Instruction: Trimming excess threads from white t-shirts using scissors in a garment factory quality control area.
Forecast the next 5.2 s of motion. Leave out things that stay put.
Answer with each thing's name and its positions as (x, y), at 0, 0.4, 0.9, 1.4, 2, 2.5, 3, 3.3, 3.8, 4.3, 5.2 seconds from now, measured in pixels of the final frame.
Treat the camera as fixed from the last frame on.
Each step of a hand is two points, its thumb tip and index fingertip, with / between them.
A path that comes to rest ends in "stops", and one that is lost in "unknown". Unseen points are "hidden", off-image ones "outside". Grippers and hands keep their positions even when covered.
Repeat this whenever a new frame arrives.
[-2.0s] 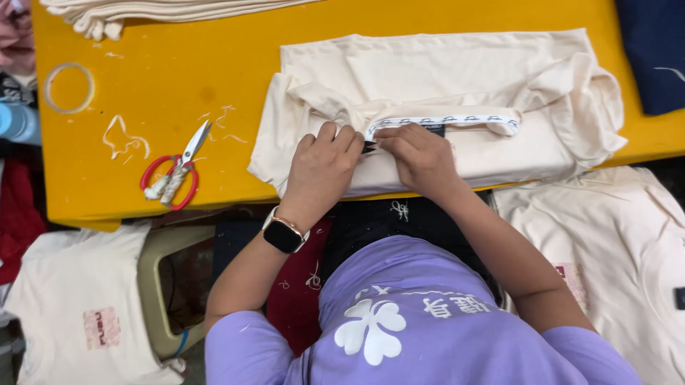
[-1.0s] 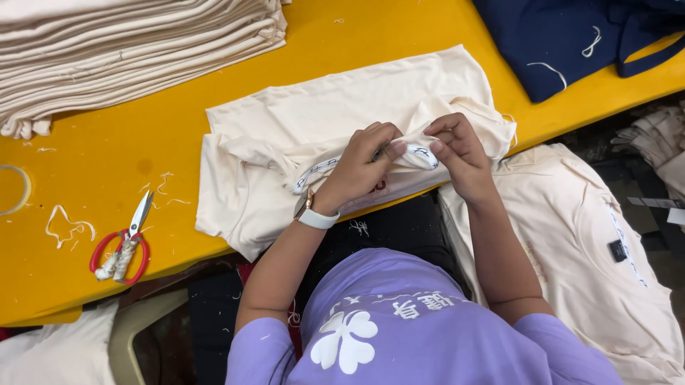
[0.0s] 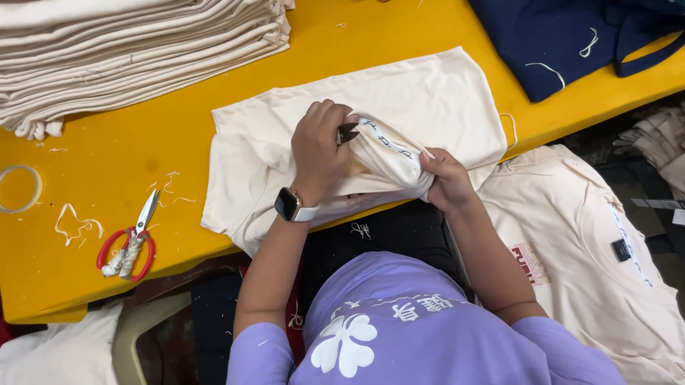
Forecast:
cream FUBU t-shirt: (359, 139) (359, 144) (361, 146) (357, 145) (349, 141) (334, 149) (351, 147) (351, 146) (356, 152) (394, 130) (348, 127)
black thread snips: (346, 134) (353, 125) (352, 130) (161, 151) (131, 199) stops
left hand: (355, 117)/(350, 120) (362, 111)/(354, 114) (361, 118)/(353, 120) (171, 155)/(153, 155) (310, 152)/(295, 150) (335, 189)/(336, 196) (228, 132)/(216, 137) (230, 125)/(217, 131) (207, 172)/(193, 155) (227, 45)/(223, 36) (446, 102)/(417, 51)
right hand: (419, 150)/(402, 158) (416, 151)/(396, 161) (384, 182)/(382, 167) (410, 151)/(414, 141) (467, 103)/(467, 61) (298, 159)/(282, 153) (311, 165)/(297, 169) (385, 143)/(385, 148) (394, 157)/(401, 139) (543, 66)/(574, 59) (483, 44)/(489, 31)

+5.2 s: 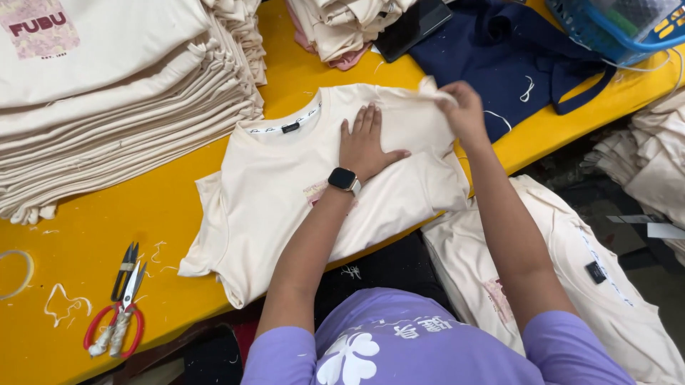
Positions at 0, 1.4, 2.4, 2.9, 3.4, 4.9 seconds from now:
cream FUBU t-shirt: (326, 182) (317, 192) (316, 198) (312, 198) (312, 211) (300, 204)
red-handled scissors: (122, 313) (122, 313) (122, 313) (122, 313) (122, 313) (277, 261)
left hand: (410, 153)/(379, 111) (340, 219)/(344, 205) (286, 231)/(287, 199) (298, 246)/(292, 208) (310, 261)/(328, 241) (294, 281)/(281, 255)
right hand: (437, 99)/(440, 89) (353, 221)/(369, 231) (428, 200)/(419, 200) (438, 194)/(403, 184) (467, 190)/(426, 209) (348, 215)/(351, 169)

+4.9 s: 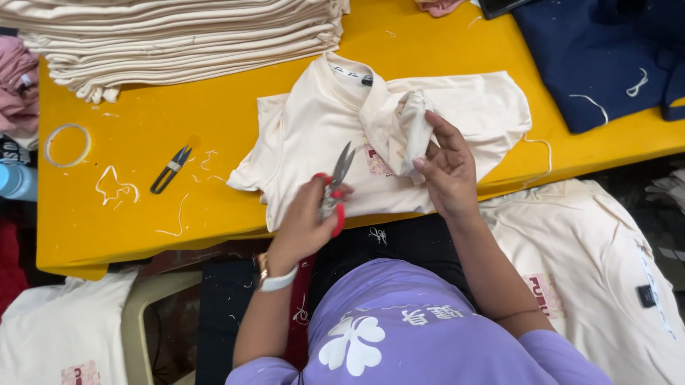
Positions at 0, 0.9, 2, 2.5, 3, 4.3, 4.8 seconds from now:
red-handled scissors: (332, 190) (386, 155) (391, 195) (396, 194) (397, 197) (370, 176) (383, 190)
left hand: (347, 213)/(340, 185) (394, 170)/(391, 148) (379, 224)/(381, 205) (385, 222)/(387, 204) (387, 227)/(389, 211) (396, 194)/(380, 175) (406, 211)/(392, 197)
right hand: (416, 162)/(434, 114) (413, 163)/(416, 152) (415, 174)/(437, 135) (420, 173)/(439, 138) (426, 172)/(440, 143) (416, 183)/(450, 133) (426, 170)/(445, 140)

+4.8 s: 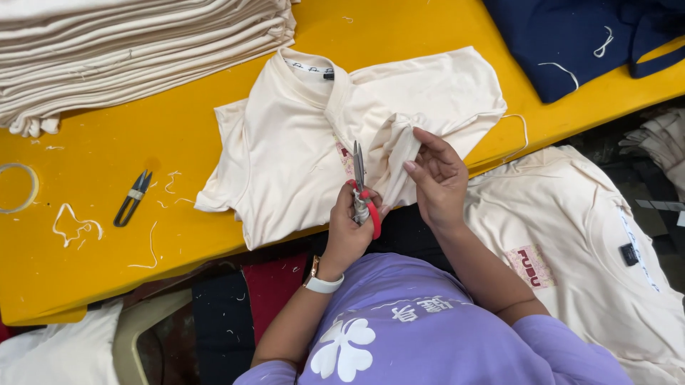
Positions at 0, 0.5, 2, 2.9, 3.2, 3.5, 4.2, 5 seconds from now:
red-handled scissors: (361, 192) (375, 201) (382, 198) (377, 200) (377, 198) (365, 198) (361, 194) (377, 187)
left hand: (389, 208)/(372, 195) (372, 229)/(368, 214) (378, 225)/(376, 209) (374, 227)/(374, 204) (371, 225)/(375, 197) (366, 224)/(367, 198) (362, 220)/(361, 194) (373, 217)/(371, 193)
right hand: (403, 164)/(418, 129) (402, 179)/(419, 143) (401, 173)/(416, 139) (397, 176)/(412, 138) (395, 174)/(410, 138) (398, 173)/(410, 136) (409, 142)/(427, 95) (402, 162)/(429, 114)

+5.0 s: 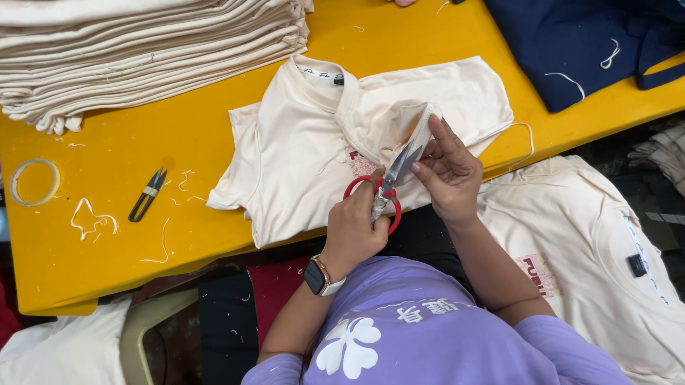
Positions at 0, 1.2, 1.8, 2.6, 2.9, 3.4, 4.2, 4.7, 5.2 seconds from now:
red-handled scissors: (384, 189) (389, 189) (393, 192) (395, 194) stops
left hand: (379, 218)/(378, 194) (387, 218)/(385, 201) (391, 222)/(387, 206) (391, 224)/(388, 208) (388, 224)/(392, 210) (391, 225)/(389, 210) (393, 224)/(391, 209) (392, 227)/(391, 213) (389, 228)/(389, 215)
right hand: (410, 165)/(437, 119) (410, 168)/(429, 127) (412, 170)/(429, 129) stops

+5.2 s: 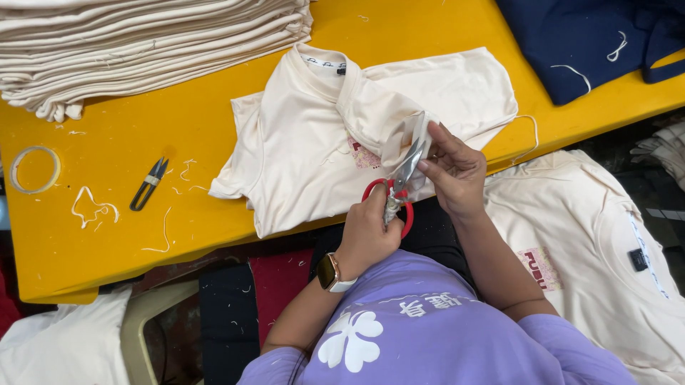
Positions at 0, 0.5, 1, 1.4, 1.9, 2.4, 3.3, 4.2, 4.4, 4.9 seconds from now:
cream FUBU t-shirt: (355, 133) (355, 133) (356, 131) (356, 132) (356, 130) (355, 131) (355, 130) (358, 133) (389, 119) (389, 122)
red-handled scissors: (397, 189) (397, 190) (396, 189) (395, 190) (395, 191) (398, 189) (371, 163) (342, 180) (169, 158) (160, 176)
left hand: (391, 220)/(390, 207) (391, 220)/(392, 206) (395, 218)/(394, 201) (391, 219)/(393, 206) (393, 220)/(389, 208) (396, 220)/(394, 204) (402, 175)/(384, 162) (352, 199)/(340, 172) (180, 168)/(158, 158) (245, 95)/(251, 85)
right hand: (416, 165)/(434, 125) (424, 160)/(436, 131) (411, 169)/(430, 124) (424, 157)/(430, 135) (411, 170)/(429, 125) (411, 171)/(431, 125) (407, 179)/(423, 135) (465, 143)/(465, 102) (567, 86)/(560, 70) (302, 58)/(315, 36)

